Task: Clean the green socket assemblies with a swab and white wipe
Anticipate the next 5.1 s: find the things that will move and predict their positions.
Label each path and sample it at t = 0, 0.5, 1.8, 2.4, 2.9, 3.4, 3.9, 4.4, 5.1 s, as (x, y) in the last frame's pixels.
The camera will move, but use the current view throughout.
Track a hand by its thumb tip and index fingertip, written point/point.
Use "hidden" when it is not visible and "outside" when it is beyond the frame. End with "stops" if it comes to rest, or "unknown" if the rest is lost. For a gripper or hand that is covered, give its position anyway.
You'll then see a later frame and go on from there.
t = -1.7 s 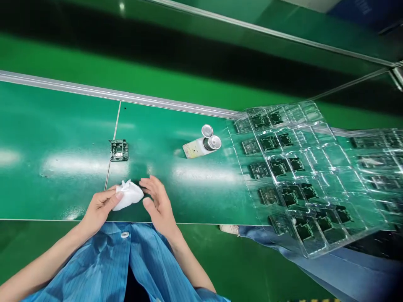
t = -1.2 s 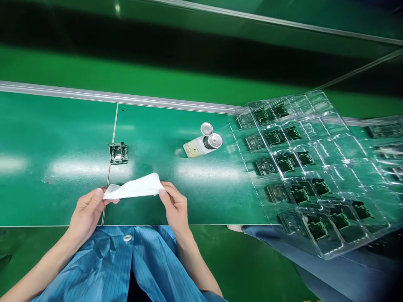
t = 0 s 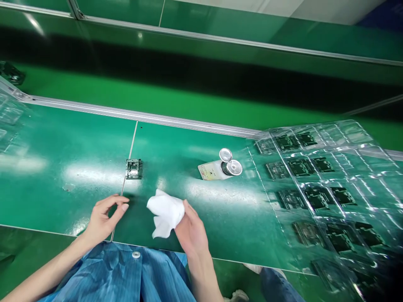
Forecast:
white wipe: (166, 212) (172, 187) hidden hidden (169, 183) stops
green socket assembly: (133, 169) (134, 169) hidden hidden (142, 189) (144, 194) (147, 223) (150, 232) (150, 233)
green socket assembly: (11, 73) (11, 73) (33, 67) (79, 104) (86, 206) (100, 196) (113, 195) stops
left hand: (126, 203)/(128, 204) (138, 177)/(134, 156) (41, 70)/(19, 56) (93, 113)/(84, 106) (99, 201)/(85, 189) (109, 194)/(93, 175) (124, 235)/(127, 200) (135, 238)/(144, 204) (140, 246)/(147, 214)
right hand: (186, 202)/(174, 209) (171, 196)/(167, 201) unknown

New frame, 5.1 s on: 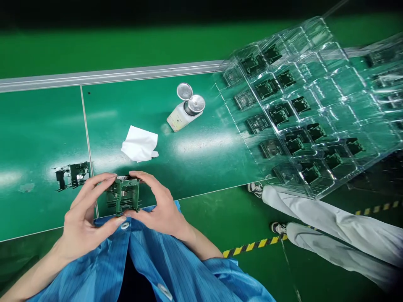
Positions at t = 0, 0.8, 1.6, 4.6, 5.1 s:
green socket assembly: (125, 195) (126, 193) (133, 202) (338, 152) hidden
left hand: (121, 209)/(114, 179) (117, 201)/(121, 174) (126, 219)/(127, 171) unknown
right hand: (120, 213)/(131, 173) (123, 210)/(133, 175) (138, 206)/(143, 180) (374, 158)/(330, 132) unknown

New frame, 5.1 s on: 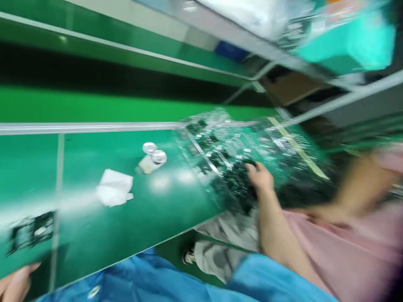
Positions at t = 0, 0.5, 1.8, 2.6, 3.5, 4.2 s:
white wipe: (115, 188) (115, 188) (111, 181) (52, 237) (55, 237) (117, 219)
green socket assembly: (33, 232) (33, 232) (54, 236) (69, 210) (71, 213) (75, 217)

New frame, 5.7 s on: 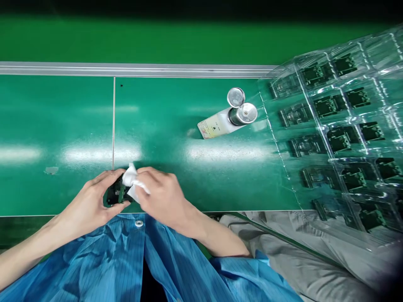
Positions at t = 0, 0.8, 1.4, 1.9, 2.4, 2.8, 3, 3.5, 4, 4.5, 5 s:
white wipe: (132, 180) (182, 176) (181, 179) (184, 157) stops
green socket assembly: (118, 191) (123, 192) (129, 189) (135, 185) (134, 186) (146, 181) (148, 180) (173, 175) (190, 180) (198, 183) (195, 181)
left hand: (129, 197)/(128, 172) (122, 204)/(120, 176) (129, 202)/(125, 175) (133, 198)/(131, 170) (132, 197)/(130, 168) (114, 190)/(112, 159) (102, 154)/(102, 134) (121, 138)/(114, 117) (116, 139)/(114, 121) stops
right hand: (141, 178)/(136, 179) (183, 171)/(186, 174) (185, 174)/(186, 174) (145, 219)/(162, 170) (130, 208)/(140, 170) (138, 203)/(150, 168) (152, 206)/(160, 165) (200, 173)/(170, 162) (177, 208)/(214, 172) (179, 201)/(221, 179) (179, 196)/(211, 177)

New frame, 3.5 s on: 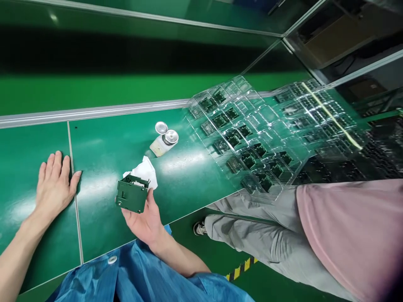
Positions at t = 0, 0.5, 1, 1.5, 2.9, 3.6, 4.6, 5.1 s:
green socket assembly: (132, 194) (142, 193) (148, 194) (147, 193) (131, 206) (124, 214) (142, 212) (223, 196)
left hand: (80, 172)/(69, 153) (75, 175)/(70, 158) (72, 174)/(70, 157) (72, 174)/(70, 156) (112, 220)/(110, 191) (112, 224)/(117, 193) (115, 230)/(116, 197) unknown
right hand: (151, 185)/(130, 183) (136, 221)/(158, 182) (137, 215)/(161, 185) (137, 211)/(156, 186) (128, 217)/(138, 193) (115, 230)/(125, 201) (149, 241)/(155, 191) (233, 197)/(196, 173)

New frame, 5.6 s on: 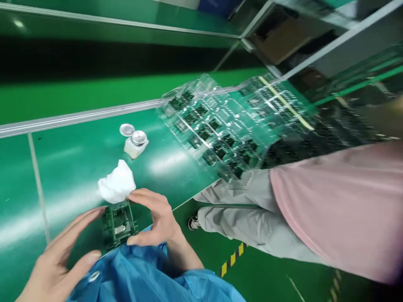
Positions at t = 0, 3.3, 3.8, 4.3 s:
green socket assembly: (120, 223) (215, 184) (185, 204) (179, 203)
right hand: (128, 245)/(127, 196) (224, 197)/(239, 195) (193, 208)/(201, 202) (190, 205)/(189, 191)

